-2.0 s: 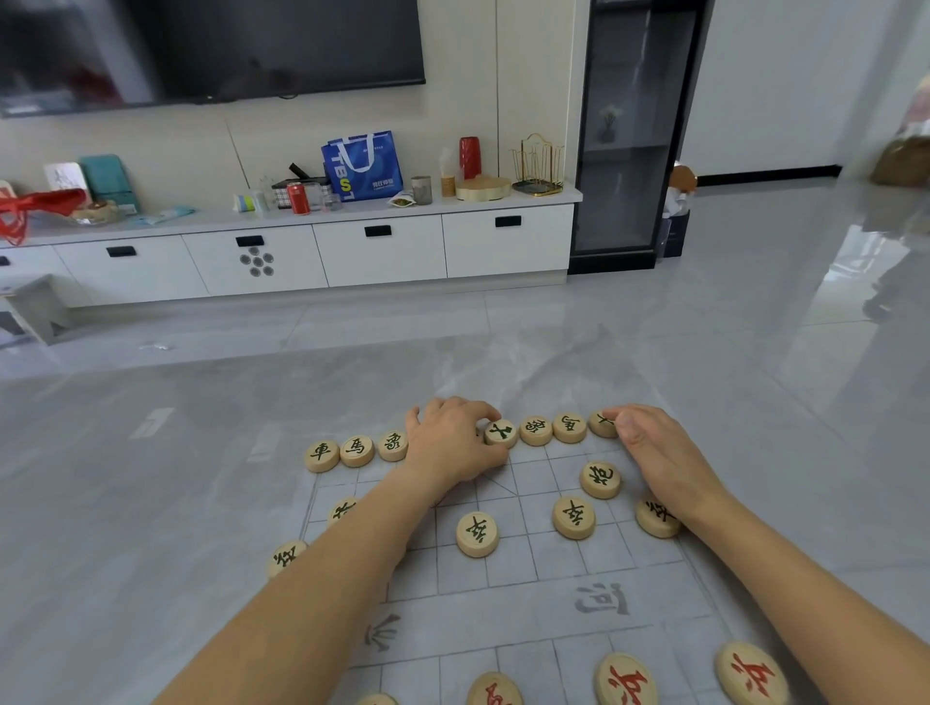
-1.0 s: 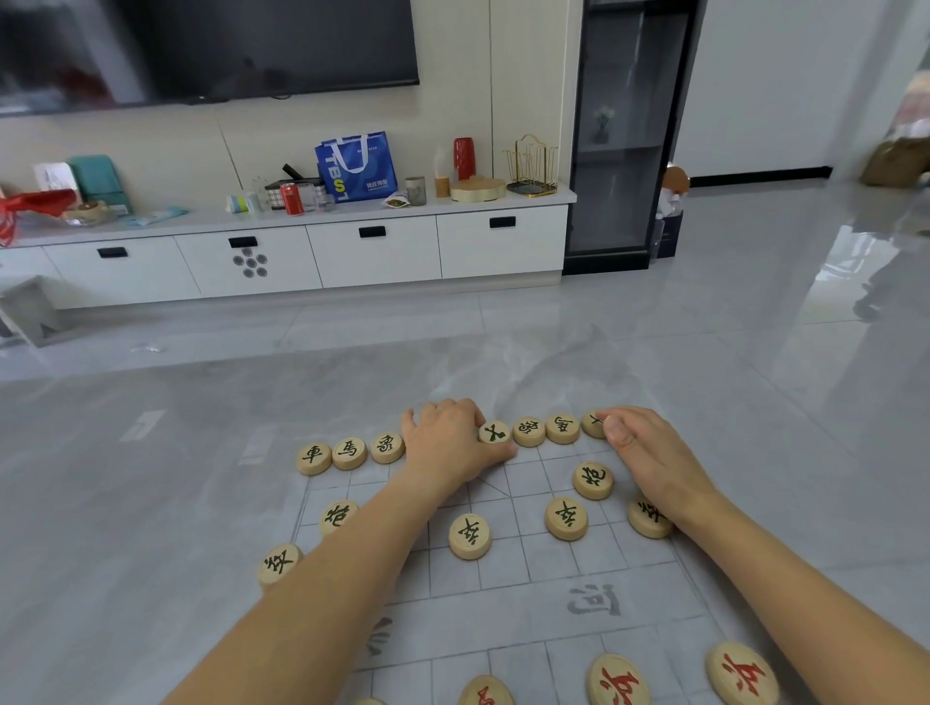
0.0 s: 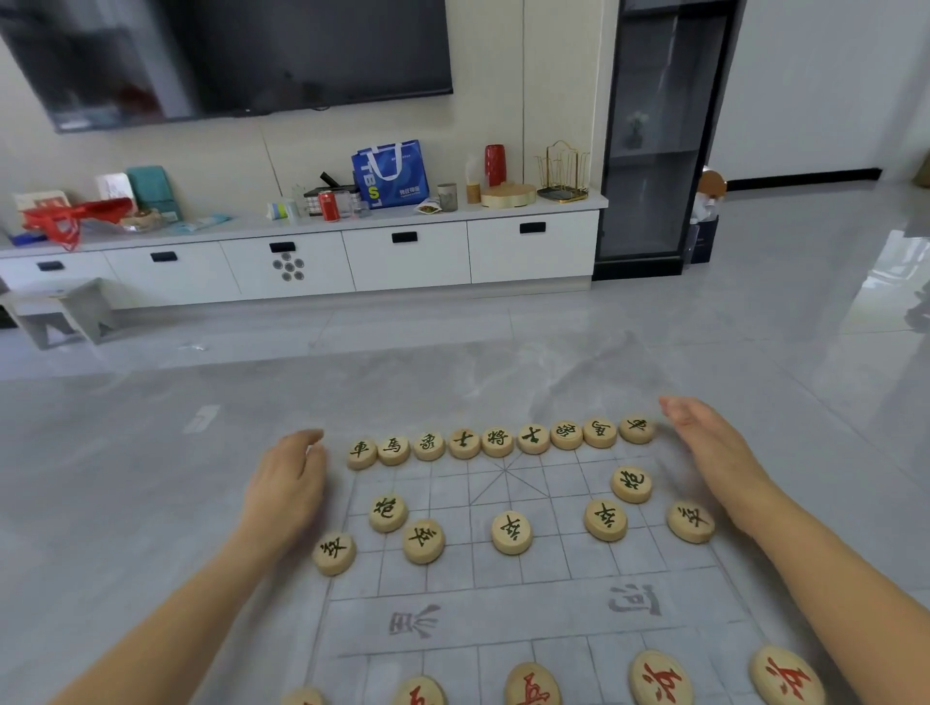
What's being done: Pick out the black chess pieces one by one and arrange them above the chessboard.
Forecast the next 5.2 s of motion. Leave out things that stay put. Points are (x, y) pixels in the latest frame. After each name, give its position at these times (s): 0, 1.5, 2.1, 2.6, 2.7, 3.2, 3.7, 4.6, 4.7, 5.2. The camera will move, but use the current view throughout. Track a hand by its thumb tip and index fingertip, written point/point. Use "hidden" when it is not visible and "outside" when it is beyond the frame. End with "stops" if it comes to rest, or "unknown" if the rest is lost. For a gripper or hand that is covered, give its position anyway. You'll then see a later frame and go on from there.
left hand: (317, 444)/(318, 437) (327, 453)/(335, 443) stops
right hand: (666, 393)/(651, 394) (555, 446)/(576, 409) (559, 442)/(562, 420) (596, 441)/(603, 399) (600, 443)/(605, 406) (601, 444)/(594, 413) (591, 444)/(600, 419) (610, 439)/(617, 393) (636, 442)/(628, 399) (645, 437)/(628, 405)

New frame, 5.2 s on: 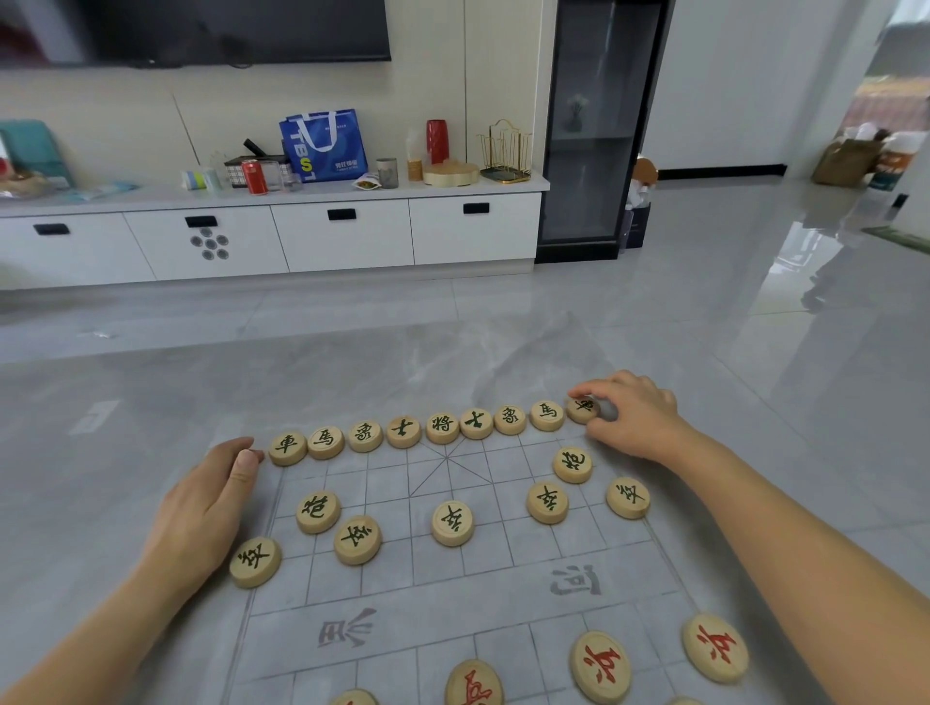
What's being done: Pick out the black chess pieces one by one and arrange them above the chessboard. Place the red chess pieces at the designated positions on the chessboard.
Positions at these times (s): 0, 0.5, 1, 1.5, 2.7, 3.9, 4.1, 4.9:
left hand: (247, 450)/(258, 437) (245, 449)/(259, 436) (246, 451)/(256, 439) (246, 450)/(257, 437) (245, 448)/(254, 435) (249, 560)/(261, 509) (274, 572)/(253, 503) (269, 566)/(255, 539)
right hand: (586, 417)/(569, 386) (576, 418)/(587, 387) (578, 418)/(581, 398) (558, 421)/(565, 380) (505, 437)/(516, 390) (342, 538)/(364, 470) (348, 563)/(350, 491) (342, 551)/(367, 505)

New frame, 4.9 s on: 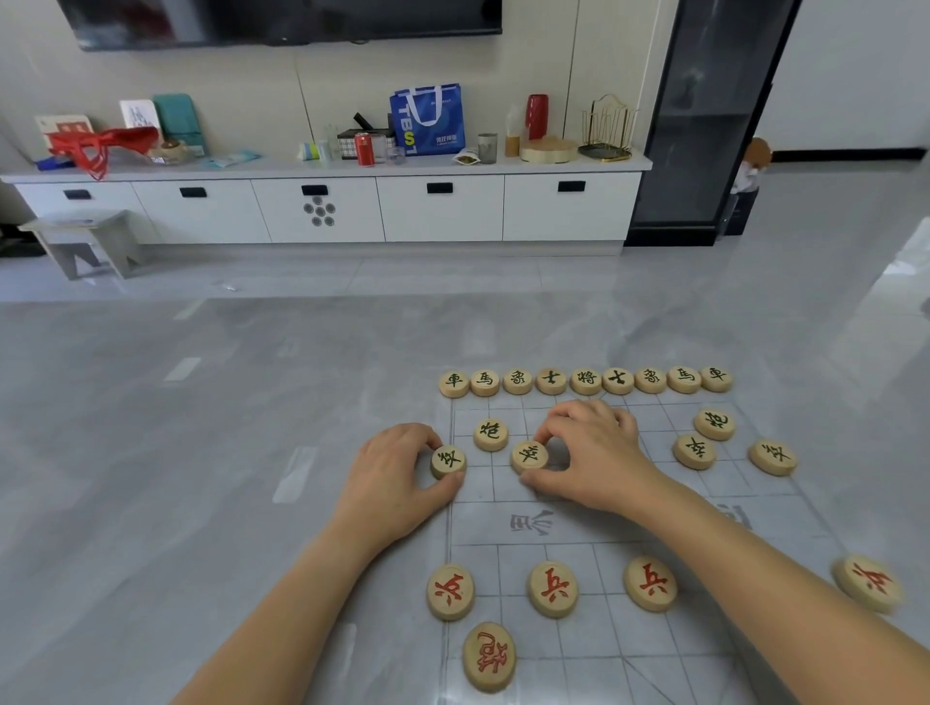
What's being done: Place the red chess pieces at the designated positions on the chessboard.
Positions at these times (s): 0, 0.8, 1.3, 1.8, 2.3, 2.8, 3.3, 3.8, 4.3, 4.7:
left hand: (462, 470)/(442, 450) (463, 481)/(442, 442) (461, 473)/(445, 450) (461, 478)/(444, 438) (461, 474)/(447, 447) (457, 453)/(440, 436) (451, 459)/(436, 436) (453, 462)/(435, 432) (453, 462)/(436, 430) (442, 452)/(436, 433)
right hand: (517, 467)/(530, 436) (519, 472)/(528, 434) (512, 471)/(525, 428) (479, 433)/(488, 412) (479, 442)/(483, 405) (623, 442)/(616, 414) (613, 466)/(592, 419) (601, 462)/(609, 438) (601, 463)/(622, 433) (724, 431)/(711, 427)

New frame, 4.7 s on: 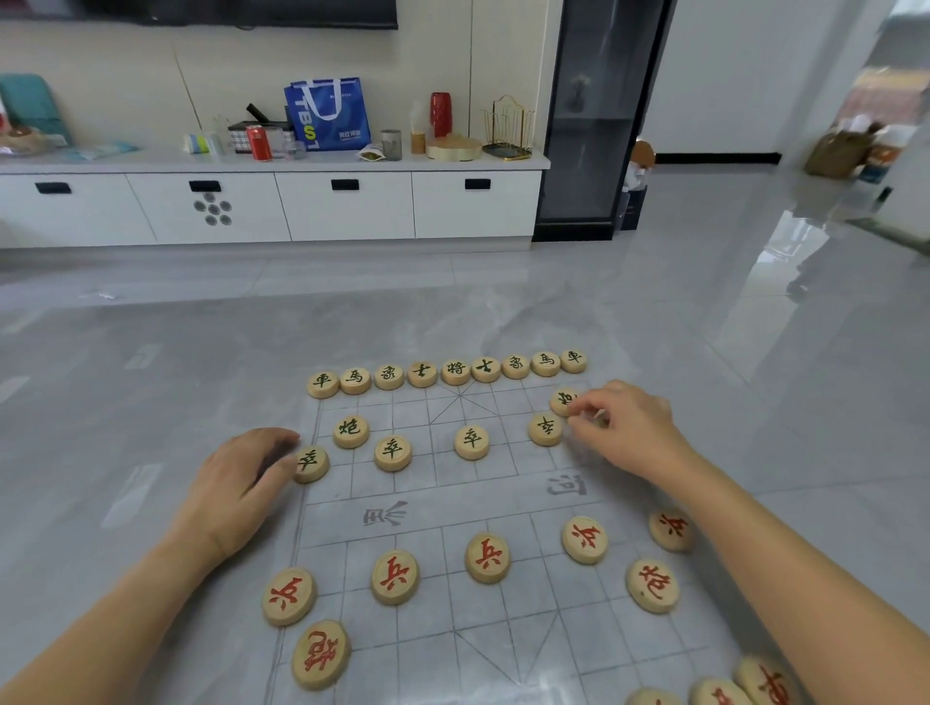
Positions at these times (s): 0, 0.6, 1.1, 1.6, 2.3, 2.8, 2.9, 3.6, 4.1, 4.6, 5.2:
right hand: (570, 408)/(562, 405) (543, 442)/(528, 404) (536, 437)/(539, 411) (537, 437)/(537, 414) (543, 422)/(547, 394) (610, 434)/(605, 397) (608, 434)/(598, 399) (595, 424)/(593, 379) (554, 409)/(566, 382) (565, 410)/(564, 377) (534, 444)/(535, 412)

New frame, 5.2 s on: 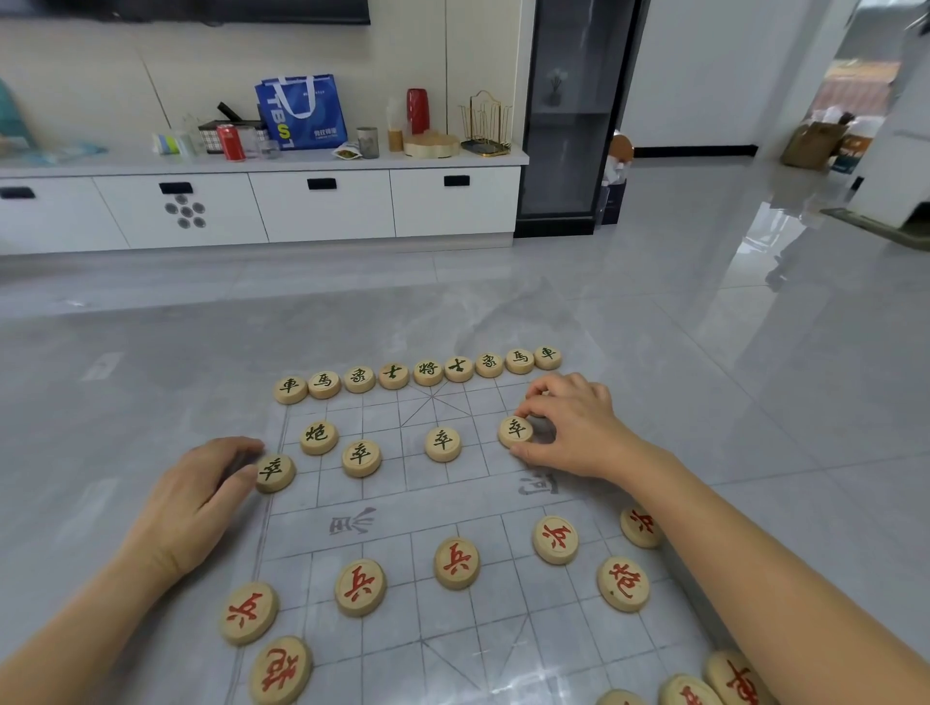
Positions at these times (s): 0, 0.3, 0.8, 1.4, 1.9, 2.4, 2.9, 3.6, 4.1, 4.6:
red cannon chess piece: (280, 670) (280, 670) (280, 670) (280, 670) (280, 670) (280, 670) (292, 663) (298, 669) (303, 658) (302, 658)
left hand: (253, 467)/(271, 447) (249, 467)/(269, 449) (210, 547)/(233, 511) (243, 639)/(260, 572) (263, 631)/(251, 556) (264, 629)/(248, 569) (275, 700)/(305, 607) outside/(203, 658) outside outside
right hand: (507, 443)/(508, 411) (507, 442)/(507, 402) (395, 573)/(394, 485) (351, 596)/(351, 530) (345, 596)/(359, 527) (342, 602)/(357, 528) (341, 631)/(339, 570) (283, 698)/(286, 621) (275, 700)/(303, 613) outside/(301, 614)

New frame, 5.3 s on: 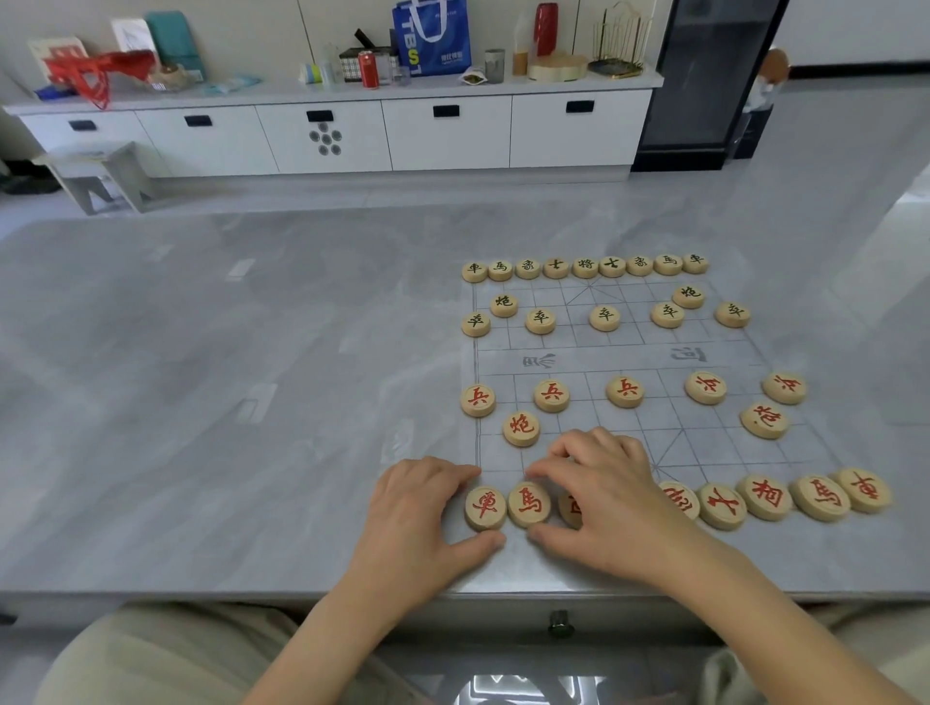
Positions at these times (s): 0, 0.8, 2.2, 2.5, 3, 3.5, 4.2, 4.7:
left hand: (503, 535)/(483, 477) (540, 536)/(512, 464) (604, 527)/(574, 459) (597, 521)/(574, 472) (594, 522)/(573, 473) (598, 521)/(574, 473) (740, 537)/(670, 465) (705, 511)/(664, 458)
right hand: (524, 522)/(517, 473) (594, 524)/(578, 448) (621, 530)/(602, 460) (619, 533)/(599, 460) (629, 521)/(604, 473) (626, 524)/(612, 475) (745, 543)/(706, 467) (733, 529)/(693, 475)

